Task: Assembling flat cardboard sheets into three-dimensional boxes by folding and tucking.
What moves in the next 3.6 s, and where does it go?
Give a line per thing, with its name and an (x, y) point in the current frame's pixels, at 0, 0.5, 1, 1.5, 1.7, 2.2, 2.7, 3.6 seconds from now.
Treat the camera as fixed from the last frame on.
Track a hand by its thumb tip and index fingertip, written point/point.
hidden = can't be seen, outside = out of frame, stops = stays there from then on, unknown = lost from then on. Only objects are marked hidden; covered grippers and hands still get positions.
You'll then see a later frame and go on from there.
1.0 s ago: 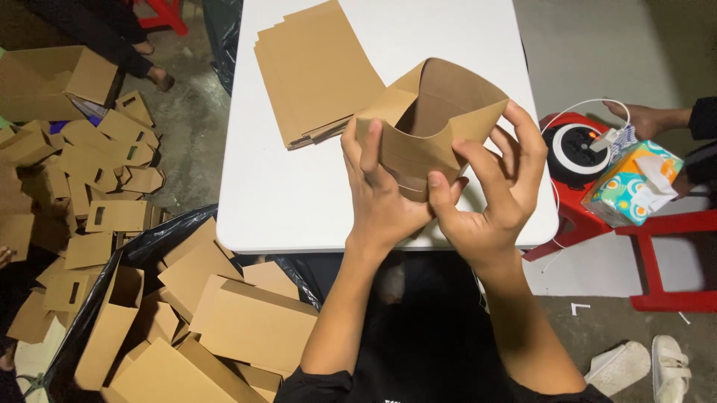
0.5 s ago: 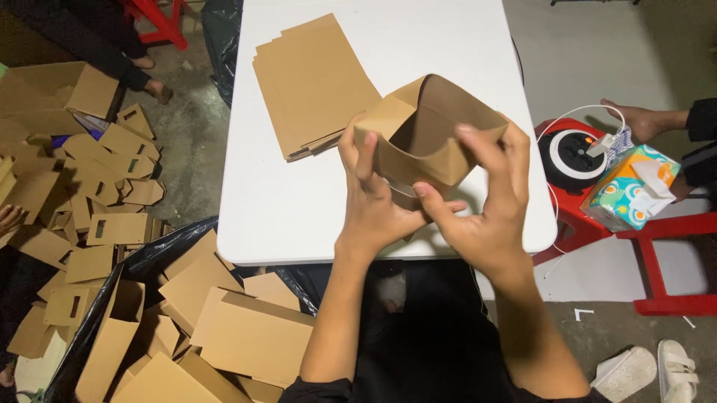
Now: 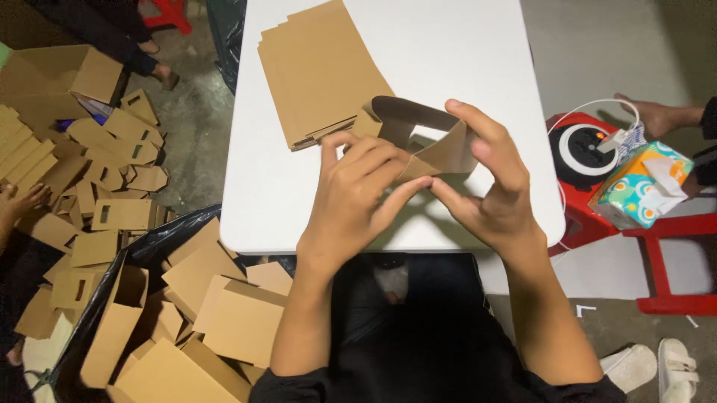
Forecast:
brown cardboard box blank: (412, 143) (425, 156) (413, 157) (391, 211) (385, 217) (400, 229) (407, 223) (404, 209)
left hand: (430, 177)/(410, 172) (415, 191)/(403, 194) (387, 180)/(336, 106) (364, 160)/(365, 133) (367, 164)/(370, 140) (393, 195)/(397, 173) (393, 201)/(394, 176) (392, 201)/(376, 171)
right hand: (423, 173)/(476, 145) (411, 173)/(419, 139) (449, 162)/(499, 103) (422, 168)/(439, 131) (421, 177)/(422, 154) (406, 195)/(401, 179) (398, 207)/(420, 176) (409, 203)/(421, 189)

